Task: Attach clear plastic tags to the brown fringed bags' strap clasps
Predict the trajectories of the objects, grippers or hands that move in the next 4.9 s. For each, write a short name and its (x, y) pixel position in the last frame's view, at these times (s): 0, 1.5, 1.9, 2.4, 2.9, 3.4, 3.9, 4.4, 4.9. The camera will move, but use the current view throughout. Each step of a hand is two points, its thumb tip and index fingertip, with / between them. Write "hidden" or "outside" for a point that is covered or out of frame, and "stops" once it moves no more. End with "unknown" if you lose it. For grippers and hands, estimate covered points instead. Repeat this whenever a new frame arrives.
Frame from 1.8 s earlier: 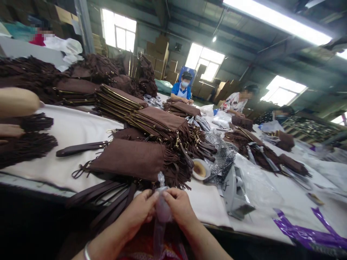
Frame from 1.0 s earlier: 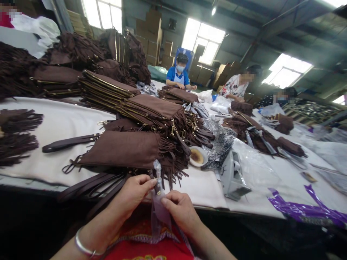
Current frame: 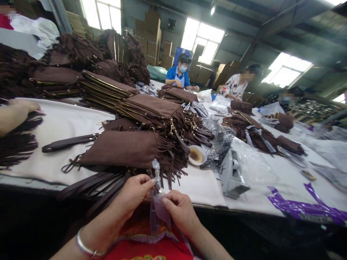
clear plastic sleeve: (161, 210) (161, 209) (159, 208) (158, 207) (154, 206) (149, 202) (145, 202) (145, 202) (145, 208)
left hand: (159, 179)/(152, 188) (156, 182)/(153, 189) (153, 186)/(154, 187) (153, 188)/(150, 195) (145, 171)/(139, 182) (144, 172)/(138, 181) (144, 178)/(141, 186) (141, 177)/(143, 184) (145, 179)/(142, 187)
right hand: (164, 200)/(161, 205) (163, 197)/(161, 203) (162, 196)/(159, 200) (157, 193)/(154, 197) (152, 192)/(153, 201) (150, 178)/(153, 189) (147, 176)/(151, 189) (148, 176)/(150, 186) (150, 182)/(144, 176)

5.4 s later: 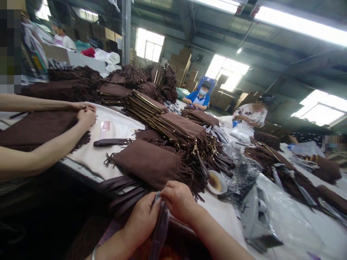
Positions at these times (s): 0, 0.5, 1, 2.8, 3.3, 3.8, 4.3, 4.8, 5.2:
brown fringed bag: (152, 164) (150, 164) (151, 164) (149, 161) (148, 165) (147, 165) (147, 166) (148, 167) (144, 168)
clear plastic sleeve: (161, 227) (160, 230) (162, 233) (166, 236) (166, 236) (166, 236) (166, 236) (166, 236) hidden
left hand: (163, 199)/(165, 202) (158, 200)/(159, 207) (160, 197)/(156, 208) (161, 201)/(161, 209) (155, 205)/(156, 214) (151, 208)/(155, 213) (159, 203)/(157, 215) (159, 206)/(157, 217) (159, 206)/(156, 221)
right hand: (163, 197)/(163, 199) (159, 200)/(161, 203) (158, 204)/(162, 205) (245, 245)/(248, 259) (159, 199)/(158, 211) (158, 198)/(161, 208) (163, 208)/(161, 210) (162, 209)/(162, 214) (159, 205)/(156, 208)

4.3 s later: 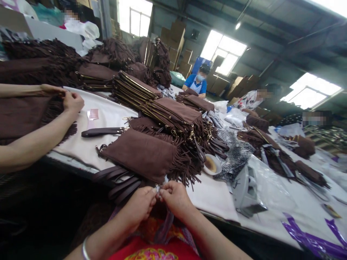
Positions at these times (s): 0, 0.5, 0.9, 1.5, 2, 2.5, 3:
left hand: (158, 188)/(158, 199) (159, 191)/(157, 201) (158, 191)/(157, 204) (152, 195)/(151, 202) (157, 196)/(157, 208) (154, 200)/(155, 210) (158, 196)/(157, 210)
right hand: (163, 192)/(161, 194) (162, 193)/(162, 197) (158, 190)/(156, 193) (158, 189)/(152, 186) (164, 193)/(164, 196) (155, 188)/(155, 193) (160, 190)/(161, 200)

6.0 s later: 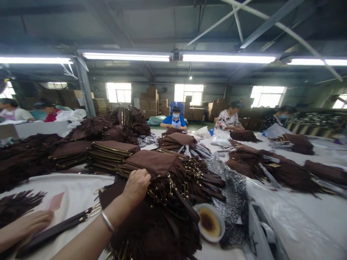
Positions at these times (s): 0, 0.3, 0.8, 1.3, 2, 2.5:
brown fringed bag: (153, 162) (146, 167) (134, 203) (131, 224) (139, 225) (141, 222)
left hand: (149, 183)/(149, 184) (138, 189)/(137, 197) outside outside outside (137, 259)/outside

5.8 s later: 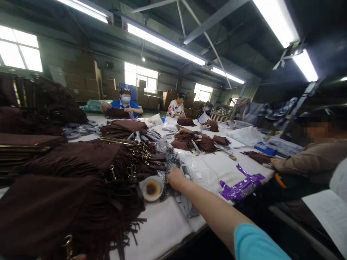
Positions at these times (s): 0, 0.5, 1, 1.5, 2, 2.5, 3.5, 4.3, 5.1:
brown fringed bag: hidden (31, 222) (17, 231) (20, 231) (7, 238) (15, 232) (18, 231) (19, 231) (9, 232)
clear plastic sleeve: hidden (161, 214) outside outside outside outside outside outside outside
right hand: (172, 183)/(171, 182) (158, 215)/(161, 218) outside outside outside outside outside outside outside

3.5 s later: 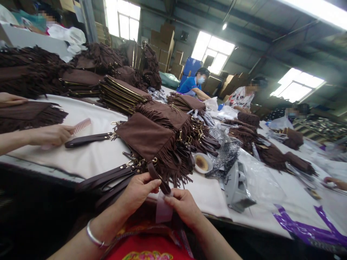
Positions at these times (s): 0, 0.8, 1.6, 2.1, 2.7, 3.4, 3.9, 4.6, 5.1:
clear plastic sleeve: (164, 207) (169, 212) (155, 194) (149, 195) (170, 195) (168, 185) (172, 196) (168, 203) (164, 203)
left hand: (161, 181)/(160, 185) (161, 190)/(162, 194) (151, 169)/(153, 173) (152, 159)/(153, 164) (151, 168)/(153, 172) (160, 174)/(162, 179) (157, 171)/(158, 177) (155, 172)/(156, 178) (149, 170)/(152, 173)
right hand: (166, 198)/(167, 206) (163, 192)/(161, 196) (155, 186)/(153, 181) (150, 177)/(152, 180) (168, 193)/(169, 199) (176, 193)/(171, 194) (173, 193)/(169, 197) (167, 200)/(168, 205) (164, 204)/(163, 208)

